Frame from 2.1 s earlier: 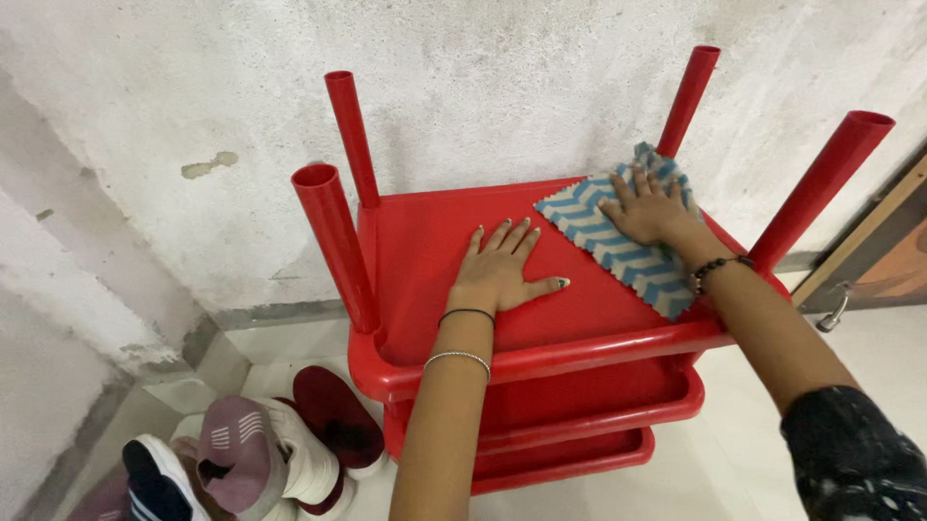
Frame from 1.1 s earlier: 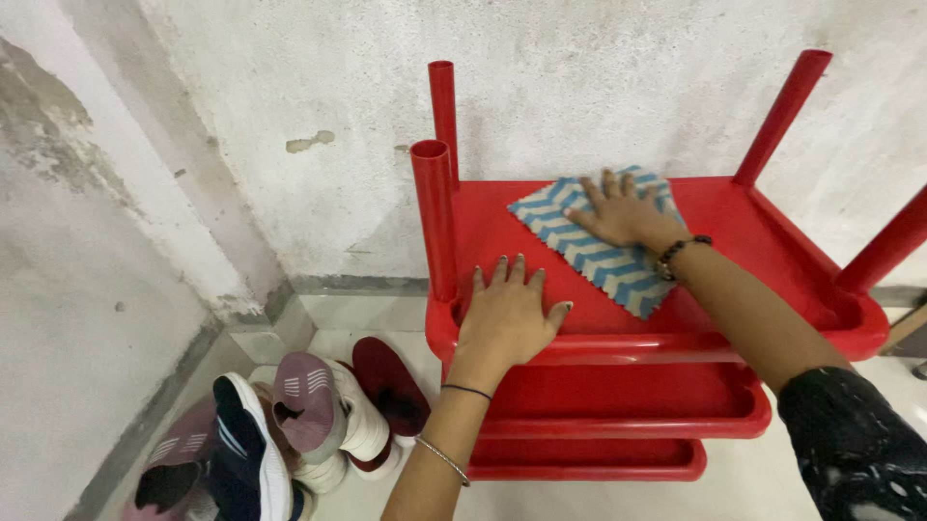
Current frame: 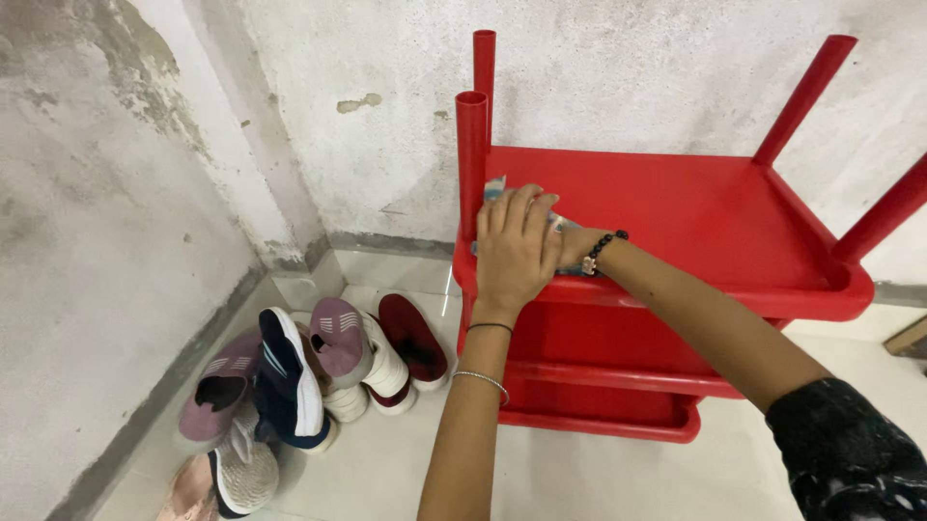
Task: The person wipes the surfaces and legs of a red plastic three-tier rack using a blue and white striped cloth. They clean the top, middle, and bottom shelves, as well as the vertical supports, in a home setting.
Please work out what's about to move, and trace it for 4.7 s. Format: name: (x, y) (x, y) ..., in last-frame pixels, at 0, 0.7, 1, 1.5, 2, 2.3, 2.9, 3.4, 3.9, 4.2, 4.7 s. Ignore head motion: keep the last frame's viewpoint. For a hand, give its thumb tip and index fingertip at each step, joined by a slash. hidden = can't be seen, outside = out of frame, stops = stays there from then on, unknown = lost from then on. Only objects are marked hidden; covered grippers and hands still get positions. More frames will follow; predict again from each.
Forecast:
blue and white zigzag-striped cloth: (529, 221) (538, 272) (560, 259) (617, 283) (776, 289) (758, 308) (795, 291) (792, 301) (818, 334) (823, 327) (866, 302)
left hand: (554, 228)/(547, 196) (453, 221)/(447, 200) (442, 213)/(446, 196) (561, 266)/(560, 243) (678, 282)/(662, 266) (774, 228)/(755, 198) (762, 274)/(761, 232) (768, 276)/(762, 238) (743, 340)/(790, 274) (754, 334)/(783, 270) (850, 262)/(862, 233)
right hand: (512, 256)/(504, 230) (520, 263)/(505, 260) (521, 216)/(517, 214) (564, 271)/(569, 262) (756, 261)/(765, 275) (741, 278)/(737, 269) (782, 239)/(788, 247) (791, 248)/(804, 268) (816, 273)/(822, 279) (850, 266)/(837, 258) outside

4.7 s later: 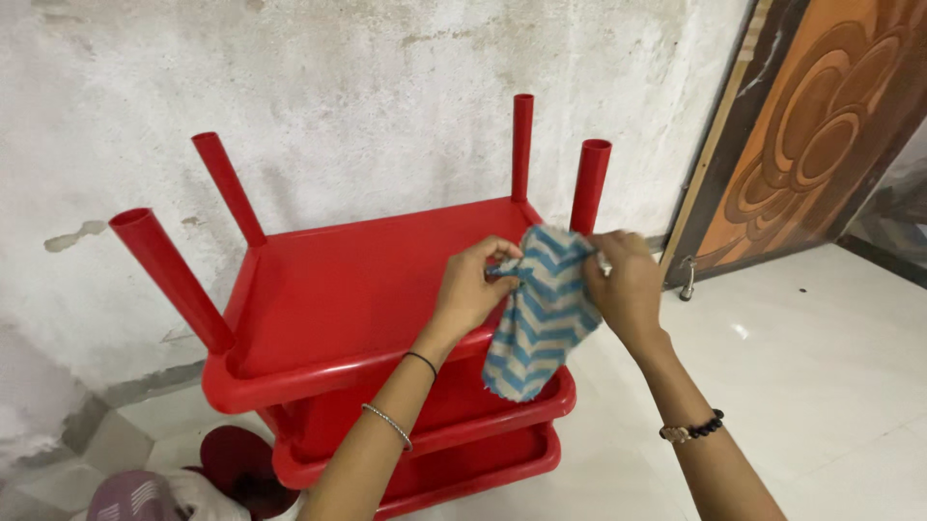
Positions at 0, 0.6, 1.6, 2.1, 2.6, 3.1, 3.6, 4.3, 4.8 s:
blue and white zigzag-striped cloth: (539, 307) (583, 244) (571, 252) (563, 268) (518, 258) (481, 264) (494, 161) (518, 115) (509, 142)
left hand: (520, 278)/(519, 252) (584, 243)/(571, 225) (558, 254)/(557, 248) (542, 293)/(541, 295) (471, 284)/(465, 280) (431, 251)/(433, 250) (452, 157)/(449, 131) (495, 140)/(486, 124) (503, 161)/(489, 131)
right hand: (592, 252)/(588, 235) (592, 246)/(587, 227) (571, 262)/(581, 251) (563, 281)/(578, 285) (481, 277)/(471, 248) (472, 231)/(480, 226) (530, 142)/(543, 115) (499, 139)/(513, 105) (499, 157)/(518, 135)

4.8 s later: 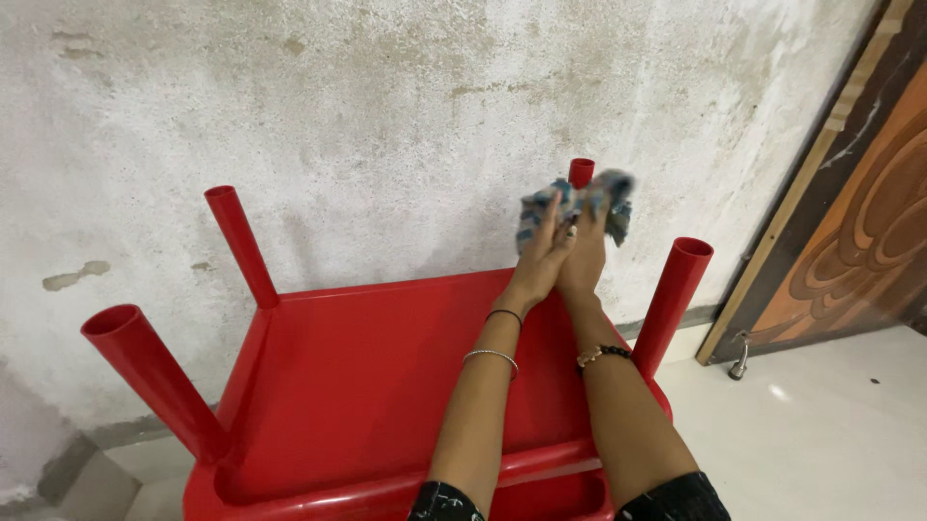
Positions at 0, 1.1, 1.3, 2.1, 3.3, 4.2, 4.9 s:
blue and white zigzag-striped cloth: (577, 211) (564, 261) (554, 269) (447, 324) (361, 329) (263, 304) (221, 271)
left hand: (572, 236)/(555, 198) (541, 277)/(539, 258) (534, 278)/(537, 258) (399, 338)/(389, 340) (308, 346)/(310, 340) (209, 286)/(201, 281) (221, 260)/(222, 261)
right hand: (564, 226)/(585, 201) (569, 279)/(586, 267) (569, 280)/(577, 286) (451, 308)/(455, 300) (310, 307)/(305, 303) (263, 238)/(261, 232) (240, 279)/(246, 269)

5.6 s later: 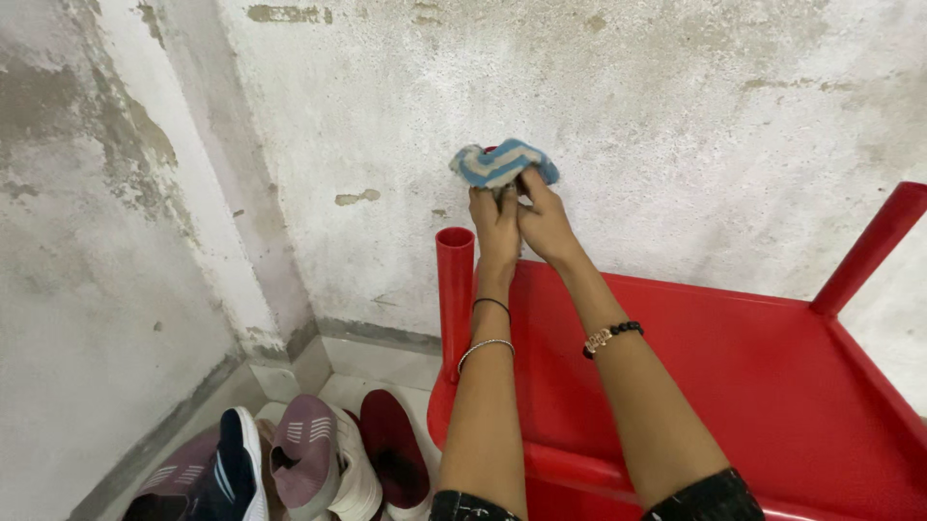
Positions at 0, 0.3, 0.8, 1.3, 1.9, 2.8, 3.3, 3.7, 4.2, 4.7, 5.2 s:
blue and white zigzag-striped cloth: (503, 169) (507, 215) (542, 295) (591, 315) (743, 334) (530, 302) (518, 332) (515, 349) (575, 323) (728, 342) (782, 384)
left hand: (507, 183)/(505, 169) (507, 223)/(492, 208) (514, 233)/(518, 212) (609, 282)/(616, 255) (732, 368)/(732, 318) (533, 333)/(529, 331) (531, 366)/(526, 372) (538, 369)/(531, 374) (597, 383)/(572, 338) (714, 381)/(700, 336) (746, 382)/(741, 361)
right hand: (514, 200)/(509, 170) (503, 227)/(514, 220) (522, 268)/(527, 256) (601, 293)/(600, 274) (747, 331)/(800, 307) (534, 308)/(535, 279) (519, 337)/(488, 304) (506, 333)/(481, 330) (565, 313)/(577, 278) (704, 356)/(745, 328) (766, 394)/(831, 430)

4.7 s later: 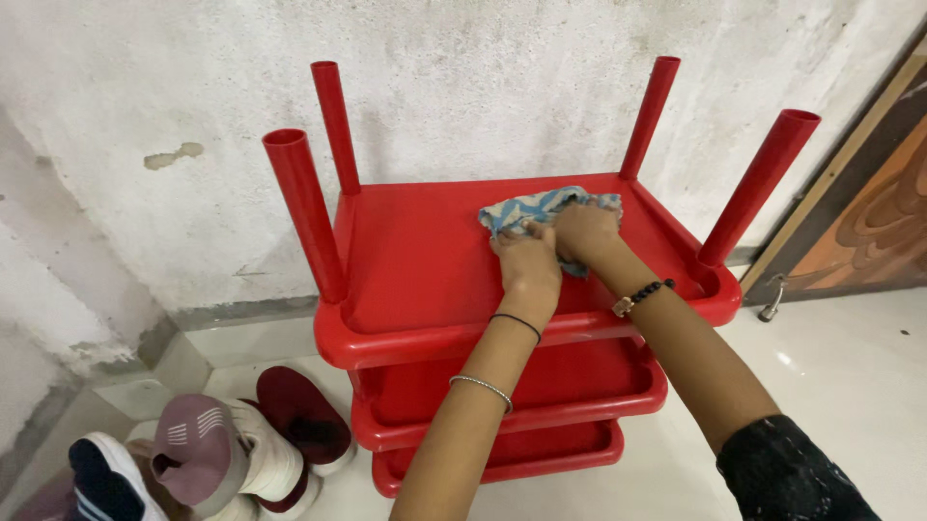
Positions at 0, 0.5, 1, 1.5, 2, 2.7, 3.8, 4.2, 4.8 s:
blue and white zigzag-striped cloth: (550, 220) (589, 241) (569, 252) (421, 275) (296, 206) (306, 195) (344, 330) (420, 337) (611, 323)
left hand: (544, 254)/(529, 220) (567, 247)/(562, 233) (542, 264)/(541, 266) (422, 279)/(423, 278) (275, 247)/(238, 192) (291, 244)/(243, 177) (308, 337)/(306, 285) (435, 331)/(431, 291) (629, 290)/(618, 279)
right hand: (535, 236)/(563, 207) (578, 250)/(623, 264) (580, 265)/(602, 268) (441, 288)/(436, 272) (301, 227)/(323, 154) (310, 235)/(313, 214) (339, 323)/(343, 285) (459, 302)/(465, 289) (651, 282)/(640, 265)

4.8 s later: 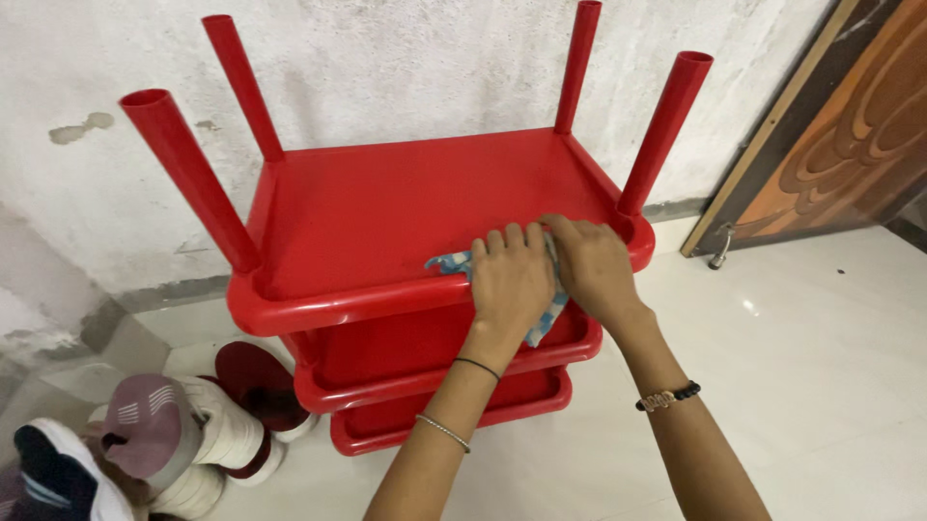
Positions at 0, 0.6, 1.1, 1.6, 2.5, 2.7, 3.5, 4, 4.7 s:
blue and white zigzag-striped cloth: (521, 282) (593, 246) (353, 285) (213, 317) (344, 367) (420, 352) (521, 317) (591, 293) (590, 296)
left hand: (539, 249)/(529, 238) (599, 278)/(608, 237) (348, 312)/(356, 273) (207, 348)/(179, 310) (365, 396)/(354, 372) (441, 376)/(427, 356) (542, 343)/(527, 316) (573, 305)/(561, 268) (591, 301)/(575, 288)
right hand: (557, 239)/(547, 223) (613, 275)/(623, 239) (380, 308)/(374, 272) (225, 372)/(198, 353) (377, 370)/(370, 360) (449, 353)/(446, 347) (555, 336)/(556, 312) (610, 303)/(617, 279) (598, 310)/(608, 278)

